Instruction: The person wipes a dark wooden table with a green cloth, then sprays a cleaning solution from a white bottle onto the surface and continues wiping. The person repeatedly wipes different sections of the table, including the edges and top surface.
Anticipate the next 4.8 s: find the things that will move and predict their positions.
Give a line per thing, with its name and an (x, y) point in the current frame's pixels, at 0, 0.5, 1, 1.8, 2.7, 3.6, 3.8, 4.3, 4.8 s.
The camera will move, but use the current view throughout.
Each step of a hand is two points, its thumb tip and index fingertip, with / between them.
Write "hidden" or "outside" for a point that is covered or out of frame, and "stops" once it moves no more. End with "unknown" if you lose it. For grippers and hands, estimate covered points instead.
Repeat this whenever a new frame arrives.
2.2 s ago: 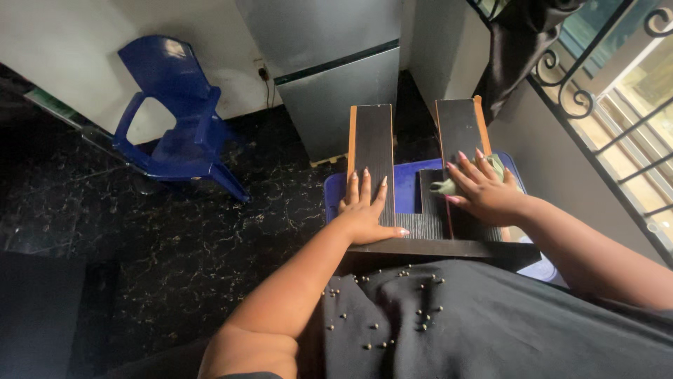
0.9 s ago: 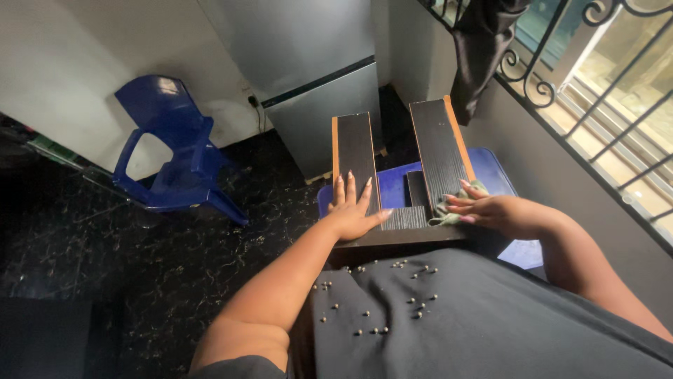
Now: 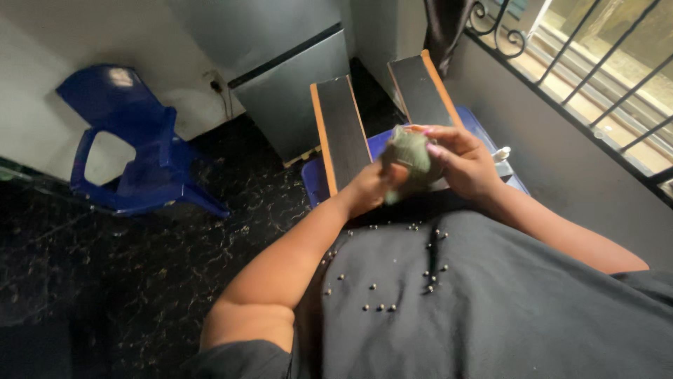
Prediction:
green cloth: (410, 161) (329, 114) (350, 173) (344, 123) (347, 118) (339, 124) (352, 148) (400, 167) (397, 193)
left hand: (401, 174)/(404, 151) (352, 132)/(322, 116) (390, 186)/(374, 158) (366, 132)/(360, 108) (372, 123)/(373, 110) (360, 132)/(350, 106) (370, 160)/(373, 133) (401, 152)/(419, 148) (377, 164)/(358, 142)
right hand: (432, 151)/(429, 136) (456, 163)/(462, 143) (443, 174)/(448, 151) (435, 178)/(447, 149) (432, 179)/(444, 153) (431, 184)/(449, 140) (433, 182)/(451, 139) (435, 186)/(443, 149) (422, 203)/(395, 184)

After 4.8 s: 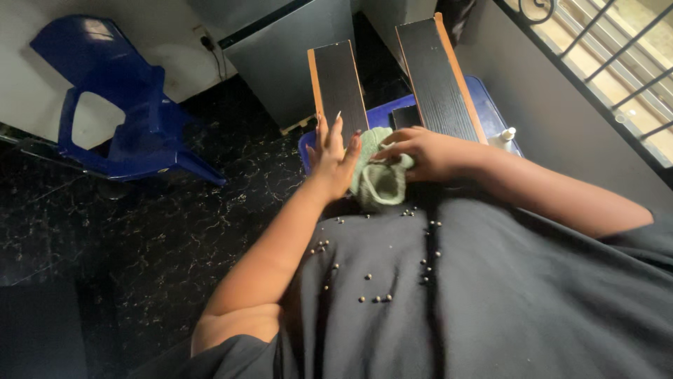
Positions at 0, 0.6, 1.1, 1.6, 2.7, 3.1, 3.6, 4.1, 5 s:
green cloth: (380, 168) (397, 153) (390, 156) (472, 147) (326, 173) (417, 142) (471, 128) (360, 155) (477, 142)
left hand: (357, 138)/(339, 112) (325, 142)/(314, 111) (322, 140)/(315, 112) (333, 138)/(321, 113) (252, 143)/(285, 97) (353, 188)/(338, 129) (353, 203)/(334, 122) (351, 197)/(309, 116) (337, 203)/(344, 182)
right hand: (407, 178)/(378, 159) (415, 152)/(393, 135) (403, 157)/(390, 146) (500, 148)/(482, 131) (356, 180)/(321, 172) (445, 160)/(426, 149) (494, 150)/(480, 135) (390, 171)/(363, 159) (490, 156)/(487, 136)

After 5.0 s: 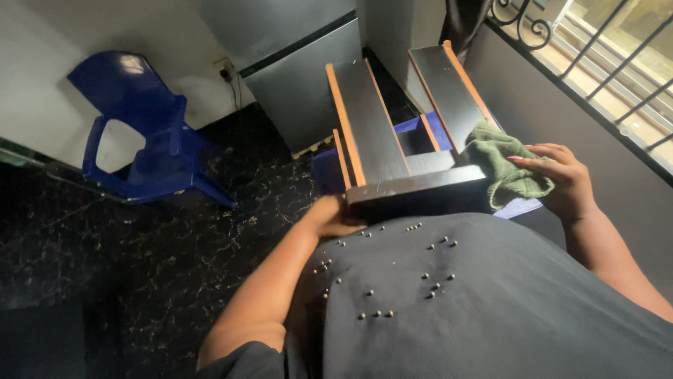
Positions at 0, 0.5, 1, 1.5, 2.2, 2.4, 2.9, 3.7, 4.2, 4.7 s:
dark wooden table: (412, 149) (402, 146) (399, 139) (376, 154) (387, 154) (383, 149) stops
green cloth: (505, 164) (505, 160) (506, 169) (487, 198) (457, 167) (442, 159) (417, 78) (419, 109) (414, 95) (414, 125)
left hand: (362, 222)/(368, 202) (377, 215)/(360, 197) (394, 198)/(368, 182) (419, 207)/(393, 184) (396, 179)/(373, 161) (378, 182)/(340, 150) (382, 182)/(347, 147) (380, 178)/(339, 145) stops
right hand: (517, 178)/(515, 158) (525, 169)/(516, 162) (514, 174)/(511, 169) (490, 202)/(490, 199) (465, 182)/(458, 154) (440, 192)/(433, 160) (416, 93)/(414, 68) (430, 126)/(420, 119) (413, 114)/(401, 96) (411, 144)/(397, 126)

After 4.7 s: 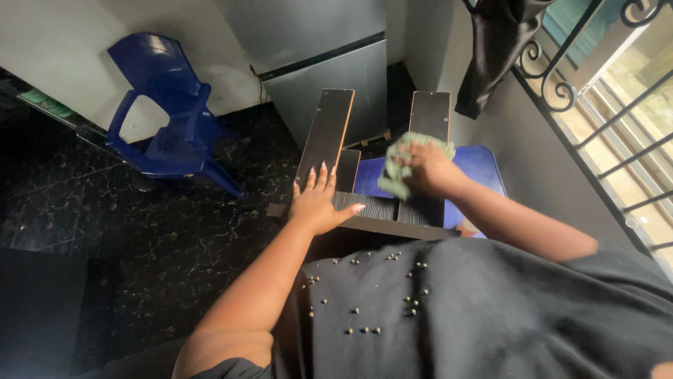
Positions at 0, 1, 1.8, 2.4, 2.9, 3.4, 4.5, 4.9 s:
green cloth: (411, 162) (422, 184) (432, 121) (430, 184) (437, 113) (438, 198) (443, 124) (444, 185)
right hand: (405, 181)/(394, 160) (423, 212)/(414, 179) (425, 137)/(442, 107) (432, 216)/(419, 182) (425, 131)/(436, 112) (442, 226)/(436, 215) (439, 141)/(431, 130) (446, 211)/(454, 210)

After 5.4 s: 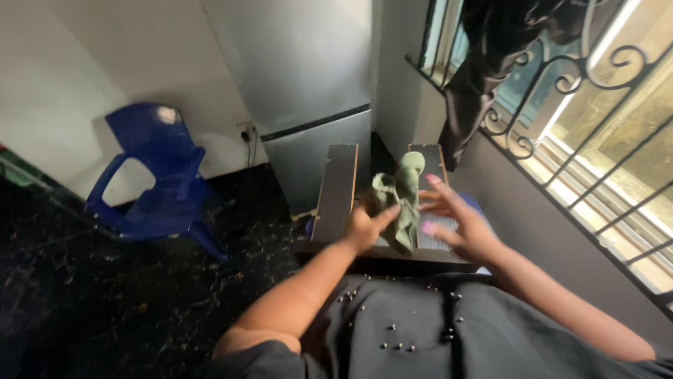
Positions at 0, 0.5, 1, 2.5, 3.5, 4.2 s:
green cloth: (400, 200) (340, 216) (340, 169) (312, 229) (311, 302) (278, 224)
left hand: (397, 211)/(389, 189) (350, 251)/(358, 235) (353, 181)/(350, 158) (303, 246)/(311, 233) (332, 282)/(311, 269) (316, 175)/(279, 190)
right hand: (428, 228)/(431, 180) (426, 254)/(437, 215) (420, 262)/(438, 215) (430, 266)/(442, 225) (455, 292)/(453, 275) (468, 164)/(460, 173)

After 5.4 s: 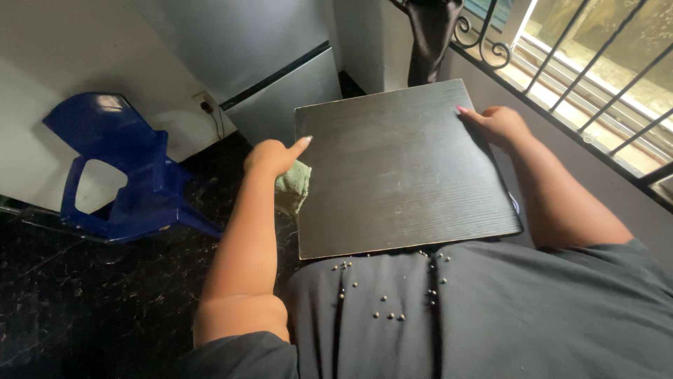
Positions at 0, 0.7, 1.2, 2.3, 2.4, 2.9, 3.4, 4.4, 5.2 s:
green cloth: (291, 187) (466, 140) (430, 138) (422, 90) (391, 107) (477, 166) (489, 164) hidden hidden
left hand: (308, 139)/(282, 160) (370, 194)/(330, 147) (370, 221)/(324, 151) (383, 217)/(338, 146) (384, 218)/(338, 146) (379, 216)/(336, 146) (386, 207)/(338, 140) (391, 208)/(347, 145) (390, 197)/(341, 131)
right hand: (461, 113)/(480, 127) (446, 149)/(460, 106) (407, 146)/(443, 108) (413, 101)/(426, 71) (386, 123)/(390, 90) (469, 185)/(466, 137) (485, 174)/(507, 128) (499, 167)/(503, 147) (567, 91)/(559, 73)

